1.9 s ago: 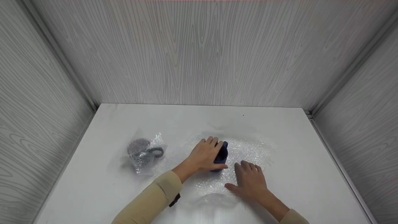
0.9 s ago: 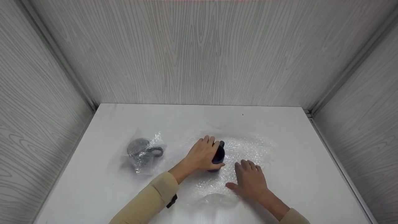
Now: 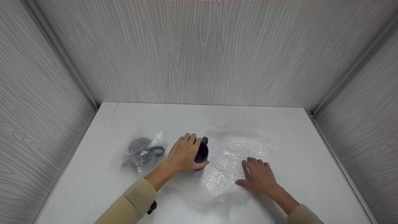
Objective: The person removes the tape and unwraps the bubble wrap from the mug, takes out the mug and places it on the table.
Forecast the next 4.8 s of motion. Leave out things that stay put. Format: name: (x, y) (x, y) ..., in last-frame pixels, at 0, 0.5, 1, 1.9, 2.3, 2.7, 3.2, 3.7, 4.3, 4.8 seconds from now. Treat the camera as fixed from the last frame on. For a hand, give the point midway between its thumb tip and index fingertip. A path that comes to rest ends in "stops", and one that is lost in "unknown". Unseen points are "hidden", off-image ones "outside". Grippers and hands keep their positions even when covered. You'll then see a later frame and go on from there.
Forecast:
dark blue mug: (200, 154) (182, 154) (161, 153) (106, 157) (97, 162) (92, 167) (94, 169) (94, 168) (94, 169) (89, 170)
left hand: (201, 148) (184, 147) (161, 146) (103, 149) (94, 154) (89, 159) (91, 162) (91, 161) (95, 155) (123, 148)
right hand: (237, 169) (242, 166) (244, 164) (244, 163) (244, 163) (242, 164) (240, 160) (239, 159) (241, 157) (235, 158)

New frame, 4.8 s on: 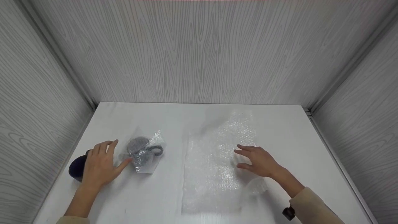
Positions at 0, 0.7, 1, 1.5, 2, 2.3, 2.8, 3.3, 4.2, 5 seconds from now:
clear bubble wrap sheet: (221, 165) (221, 165) (221, 165) (226, 164) (233, 162) (239, 161) (252, 156) (264, 154) (283, 153) (283, 154)
left hand: (121, 148) (177, 170) (187, 181) (191, 186) (199, 183) (205, 182) (218, 177) (230, 174) (250, 172) (233, 163)
right hand: (233, 156) (218, 178) (217, 186) (222, 190) (230, 186) (236, 184) (249, 179) (260, 176) (277, 172) (260, 162)

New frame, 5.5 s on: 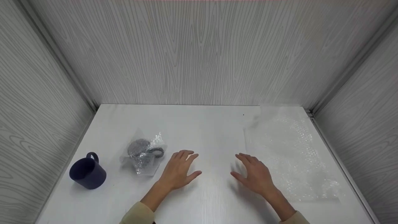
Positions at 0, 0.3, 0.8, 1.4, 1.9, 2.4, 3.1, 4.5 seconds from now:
bubble-wrapped mug: (144, 155) (144, 155) (144, 155) (144, 155) (146, 154) (149, 155) (162, 156) (184, 159)
clear bubble wrap sheet: (147, 156) (147, 156) (147, 156) (147, 156) (149, 155) (152, 155) (165, 157) (186, 159)
left hand: (197, 160) (176, 158) (152, 156) (138, 149) (138, 150) (141, 151) (154, 152) (175, 156)
right hand: (231, 161) (217, 161) (198, 160) (178, 152) (169, 151) (163, 150) (170, 147) (192, 145)

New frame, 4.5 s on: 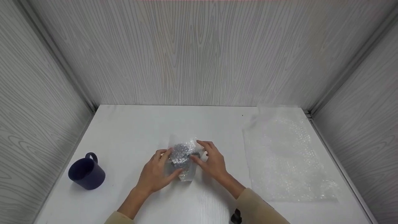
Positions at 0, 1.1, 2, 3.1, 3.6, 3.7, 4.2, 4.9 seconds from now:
bubble-wrapped mug: (183, 159) (197, 158) stops
clear bubble wrap sheet: (185, 159) (197, 158) stops
left hand: (174, 156) (185, 157) (188, 162) stops
right hand: (191, 146) (205, 142) (197, 148) (196, 158) (195, 155) (194, 154) (190, 151) (187, 151)

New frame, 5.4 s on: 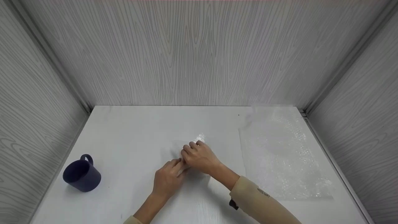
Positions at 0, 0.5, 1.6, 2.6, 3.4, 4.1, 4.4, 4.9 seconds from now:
right hand: (183, 150) (182, 150) (183, 146) (184, 145) (183, 145) (189, 144) (192, 144) (197, 144)

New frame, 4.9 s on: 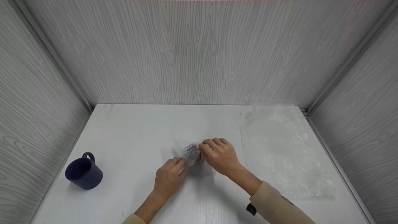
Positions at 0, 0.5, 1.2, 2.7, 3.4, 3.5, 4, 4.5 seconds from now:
clear bubble wrap sheet: (197, 159) (198, 159) (202, 159) (207, 159) (209, 159) stops
right hand: (198, 142) (204, 144) (215, 144) (235, 143) (241, 144) (241, 144) (243, 145) (246, 147)

